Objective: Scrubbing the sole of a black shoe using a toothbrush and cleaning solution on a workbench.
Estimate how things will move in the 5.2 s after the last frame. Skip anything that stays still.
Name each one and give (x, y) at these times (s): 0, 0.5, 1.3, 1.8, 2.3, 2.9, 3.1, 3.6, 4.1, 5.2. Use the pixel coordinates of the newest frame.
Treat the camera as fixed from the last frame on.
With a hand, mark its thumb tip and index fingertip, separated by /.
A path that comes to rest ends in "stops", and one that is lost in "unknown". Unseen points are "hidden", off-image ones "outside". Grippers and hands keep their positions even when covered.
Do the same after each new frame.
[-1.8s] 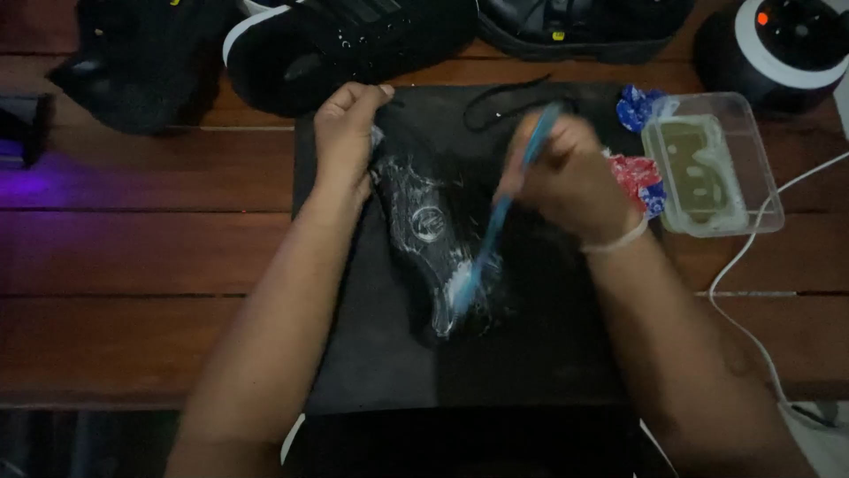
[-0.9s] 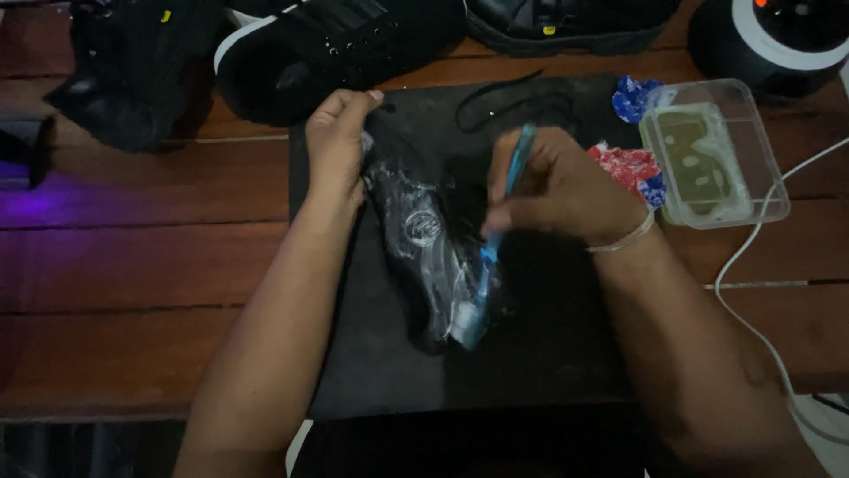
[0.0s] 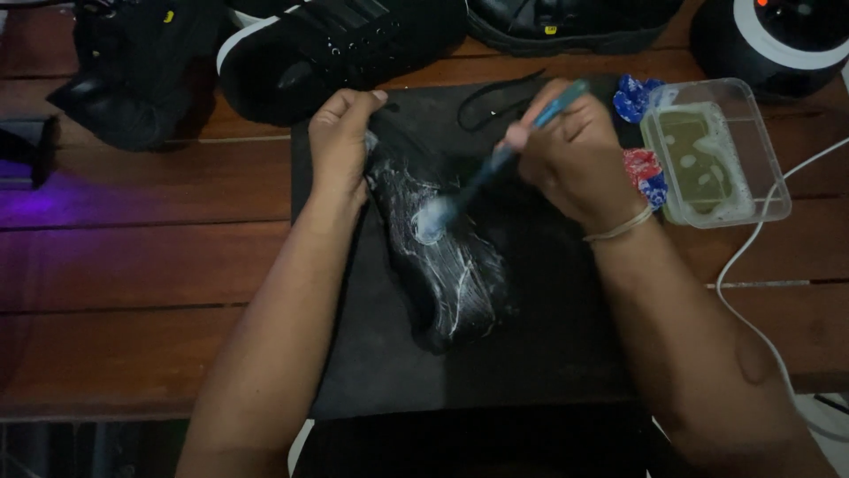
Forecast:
black shoe with round logo: (432, 236) (432, 237) (433, 237) (421, 239) stops
blue toothbrush: (501, 157) (499, 176) (504, 154) (507, 224) (505, 144) (496, 153) (503, 215) (519, 181) (506, 247) (506, 234)
left hand: (382, 95)/(372, 111) (381, 94)/(368, 112) (384, 95)/(375, 110) (378, 96)/(370, 111) (358, 91)/(355, 117) (357, 92)/(349, 111) (358, 92)/(355, 114) (365, 96)/(360, 109) stops
right hand: (512, 134)/(529, 131) (512, 146)/(518, 144) (515, 121)/(525, 125) (502, 190)/(504, 176) (524, 114)/(536, 111) (514, 123)/(521, 122) (499, 184)/(505, 175) (518, 150)/(533, 145) (495, 232)/(497, 222) (492, 205)/(505, 196)

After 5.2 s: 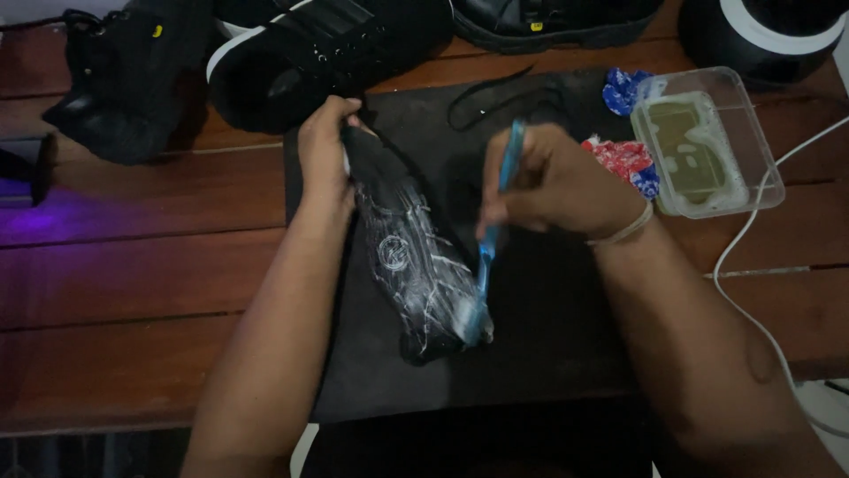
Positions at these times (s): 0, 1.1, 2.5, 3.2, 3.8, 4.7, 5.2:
black shoe with round logo: (410, 244) (413, 245) (443, 246) (442, 250) (430, 254) (421, 260) (423, 261)
blue toothbrush: (492, 232) (475, 151) (482, 149) (474, 190) (499, 174) (504, 128) (509, 137)
left hand: (354, 101)/(349, 117) (355, 103)/(352, 120) (380, 111)/(366, 135) (382, 115)/(365, 144) (380, 118)/(368, 136) (381, 122)/(379, 130) (386, 118)/(382, 131)
right hand: (476, 204)/(489, 195) (485, 125)/(499, 127) (490, 126)/(496, 128) (469, 173)/(488, 172) (507, 122)/(519, 123) (526, 105)/(540, 108) (523, 112)/(529, 115)

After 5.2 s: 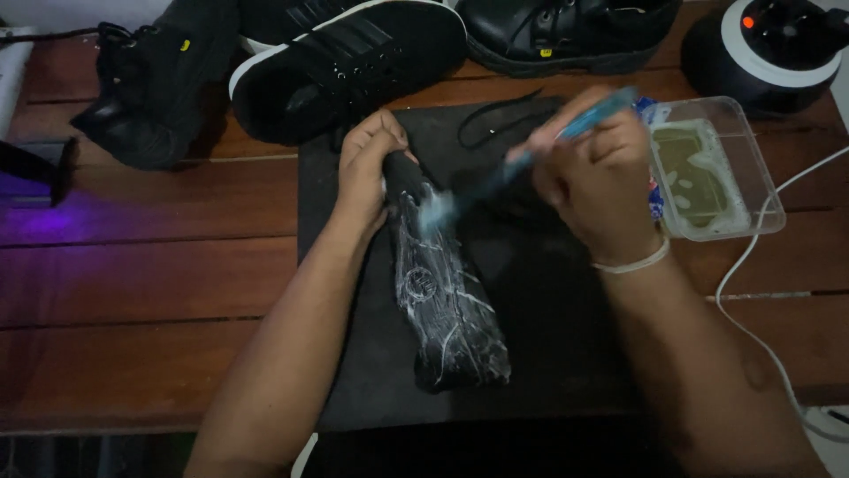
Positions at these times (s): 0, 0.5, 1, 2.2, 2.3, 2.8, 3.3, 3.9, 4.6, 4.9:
blue toothbrush: (523, 158) (512, 237) (495, 188) (516, 224) (513, 186) (501, 250) (506, 234) (507, 251) (502, 209) (495, 243)
left hand: (403, 136)/(399, 147) (403, 136)/(395, 148) (370, 141)/(389, 150) (364, 138)/(388, 152) (364, 139)/(388, 152) (373, 139)/(393, 155) (390, 133)/(387, 152) stops
right hand: (538, 135)/(542, 138) (502, 204)/(517, 200) (506, 154)/(512, 150) (506, 192)/(518, 187) (519, 147)/(528, 151) (484, 219)/(489, 210) (502, 206)/(506, 200) (489, 237)/(498, 214) (495, 180)/(508, 173) (474, 213)/(487, 199)

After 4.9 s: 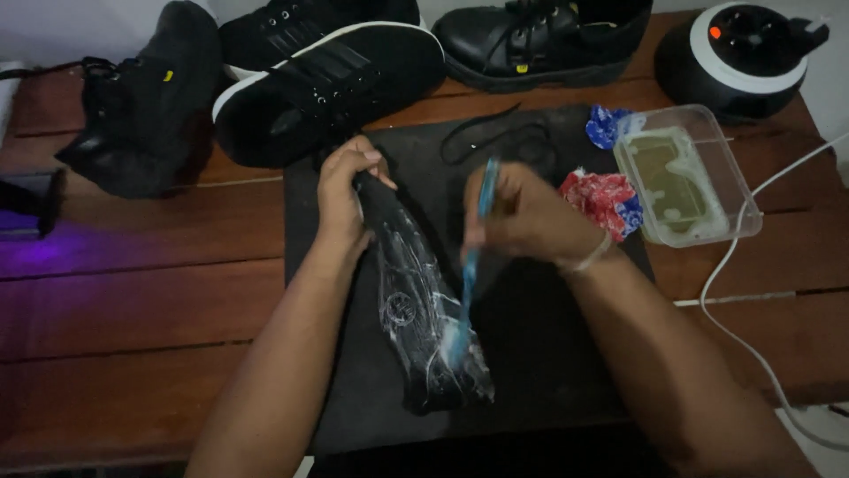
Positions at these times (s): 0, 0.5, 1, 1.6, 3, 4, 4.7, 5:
black shoe with round logo: (417, 296) (416, 297) (417, 295) (417, 294) (420, 293) (434, 288) stops
blue toothbrush: (472, 263) (480, 223) (486, 212) (479, 278) (488, 222) (479, 190) (471, 208) (466, 219)
right hand: (451, 235)/(463, 221) (471, 192)/(486, 184) (490, 181)/(502, 179) (465, 262)/(473, 241) (482, 197)/(497, 197) (481, 168)/(491, 169) (468, 184)/(475, 180) (467, 195)/(472, 193)

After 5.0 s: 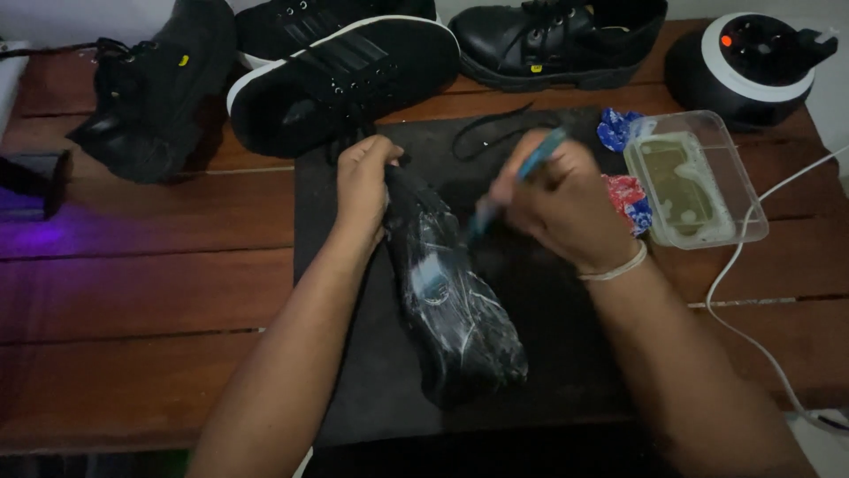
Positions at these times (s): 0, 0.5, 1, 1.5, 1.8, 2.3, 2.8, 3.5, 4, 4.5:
blue toothbrush: (488, 210) (504, 288) (497, 220) (485, 300) (489, 274) (499, 320) (519, 223) (496, 207) (505, 225) (498, 191)
right hand: (490, 185)/(495, 184) (484, 276)/(492, 259) (496, 195)/(500, 190) (470, 301)/(476, 278) (469, 265)/(481, 246) (481, 331)/(487, 312) (511, 204)/(517, 193) (495, 170)/(502, 168) (499, 182)/(512, 190) (510, 158)/(518, 166)

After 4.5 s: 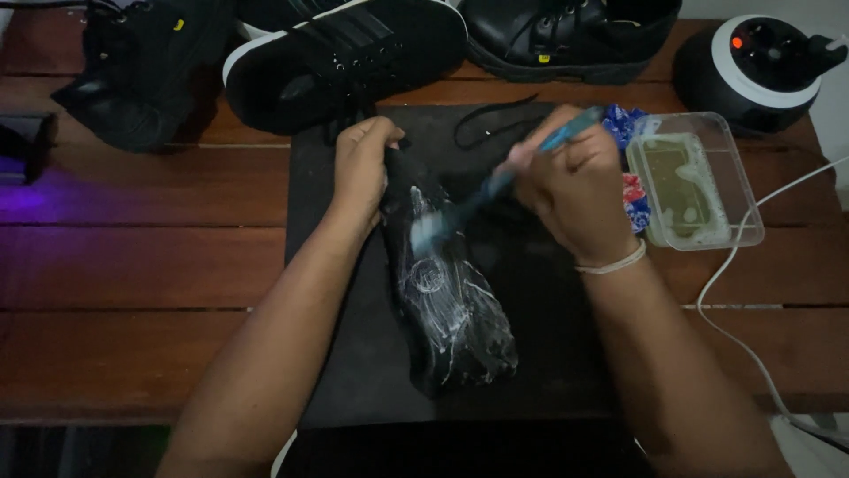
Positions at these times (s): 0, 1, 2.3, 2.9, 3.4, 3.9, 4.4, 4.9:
blue toothbrush: (501, 179) (508, 172) (469, 210) (482, 210) (498, 208) (478, 283) (511, 225) (509, 258)
right hand: (515, 146)/(523, 155) (518, 138)/(525, 149) (470, 182)/(478, 181) (485, 180)/(492, 175) (490, 176)/(501, 173) (455, 273)/(467, 255) (501, 195)/(507, 187) (487, 229)/(498, 219)

